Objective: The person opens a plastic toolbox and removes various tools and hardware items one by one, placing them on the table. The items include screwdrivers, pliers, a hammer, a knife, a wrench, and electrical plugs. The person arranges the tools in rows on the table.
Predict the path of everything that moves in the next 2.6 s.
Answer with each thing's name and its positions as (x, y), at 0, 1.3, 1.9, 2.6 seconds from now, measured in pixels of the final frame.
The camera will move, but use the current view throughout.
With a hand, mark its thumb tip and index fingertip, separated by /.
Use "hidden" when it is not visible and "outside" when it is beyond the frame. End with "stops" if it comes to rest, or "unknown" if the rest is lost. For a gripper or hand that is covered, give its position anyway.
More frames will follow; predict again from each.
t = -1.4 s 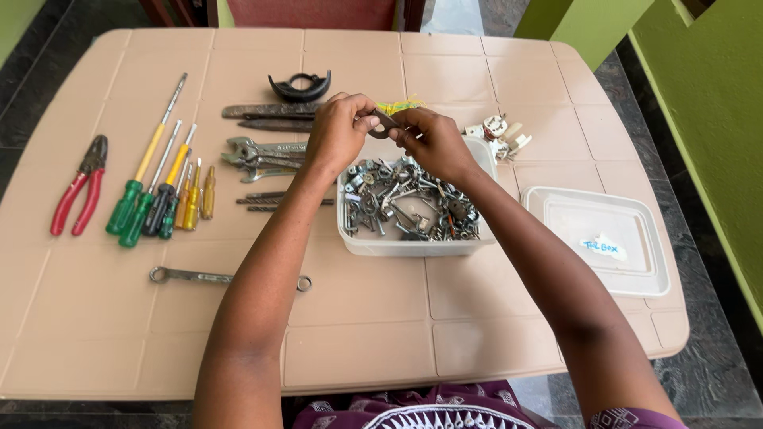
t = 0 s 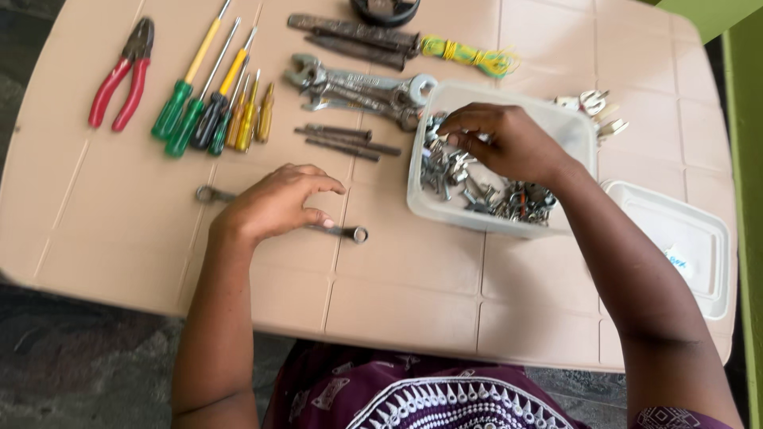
long steel ring spanner: (281, 216) (298, 175) stops
left hand: (330, 226)/(341, 191) (308, 185)/(318, 173) (452, 153)/(458, 140) (485, 191)/(488, 178)
right hand: (452, 140)/(439, 131) (369, 208)/(360, 185) (524, 153)/(518, 141) (553, 156)/(549, 147)

